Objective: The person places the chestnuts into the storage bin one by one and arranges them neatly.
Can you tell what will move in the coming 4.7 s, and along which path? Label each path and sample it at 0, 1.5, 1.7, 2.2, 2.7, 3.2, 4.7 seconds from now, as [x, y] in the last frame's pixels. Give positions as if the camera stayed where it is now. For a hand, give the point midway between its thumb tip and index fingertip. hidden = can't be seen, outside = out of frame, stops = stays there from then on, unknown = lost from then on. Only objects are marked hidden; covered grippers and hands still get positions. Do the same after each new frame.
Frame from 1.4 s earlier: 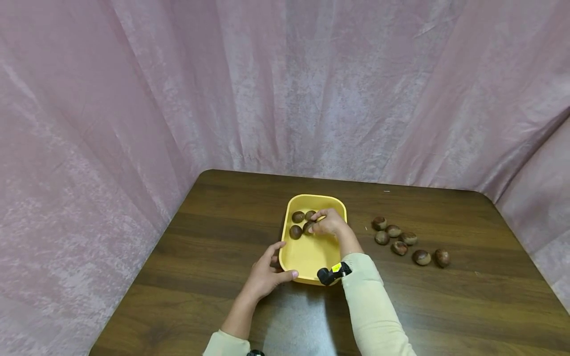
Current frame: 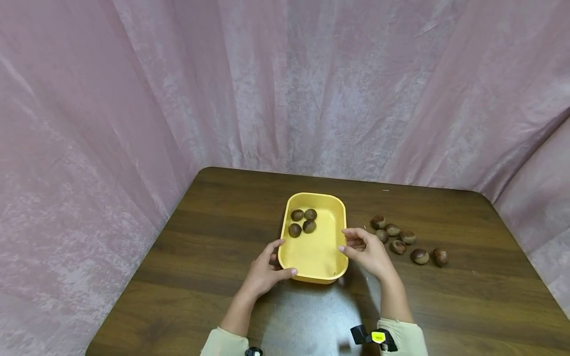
brown chestnut: [440, 257] [440, 257] [440, 257] [440, 257] [440, 257] [440, 256] [406, 251]
right hand: [338, 239] [402, 253] [409, 255] [433, 256] [442, 253] [438, 250] [397, 249]

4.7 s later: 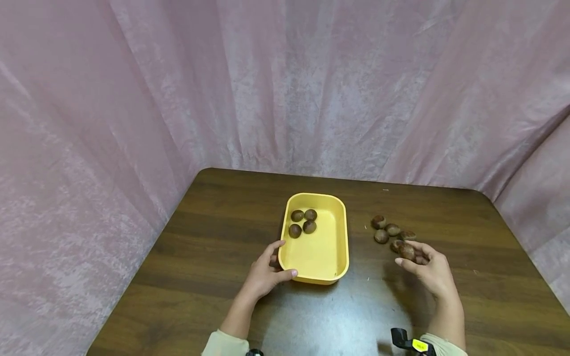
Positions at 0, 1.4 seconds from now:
brown chestnut: [407, 251] [337, 226]
right hand: [398, 249] [330, 230]

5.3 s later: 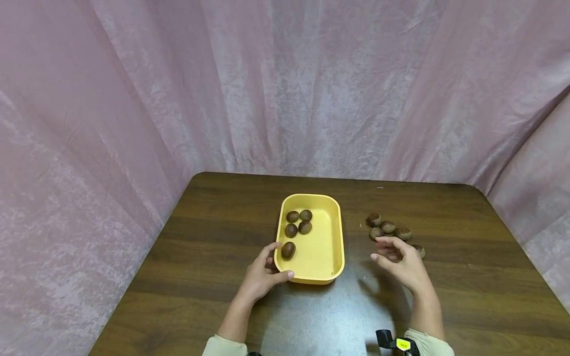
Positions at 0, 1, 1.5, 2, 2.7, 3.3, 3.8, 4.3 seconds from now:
brown chestnut: [419, 251] [419, 251] [419, 251] [415, 252] [403, 250] [382, 239] [368, 232] [352, 228]
right hand: [371, 247] [402, 246] [413, 241] [412, 247] [399, 248] [377, 237] [363, 231] [349, 229]

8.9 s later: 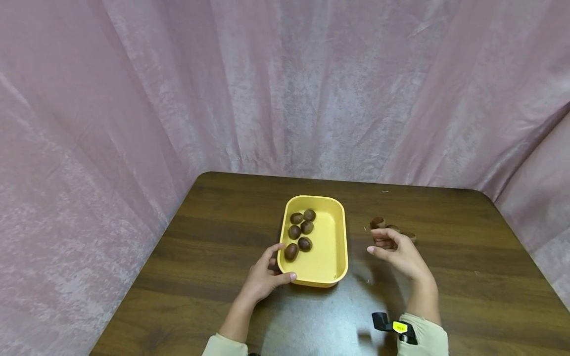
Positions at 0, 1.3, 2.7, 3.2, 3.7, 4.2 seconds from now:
brown chestnut: [399, 248] [399, 248] [397, 249] [392, 243] [375, 234] [347, 229]
right hand: [367, 240] [403, 243] [394, 248] [386, 238] [367, 232] [342, 230]

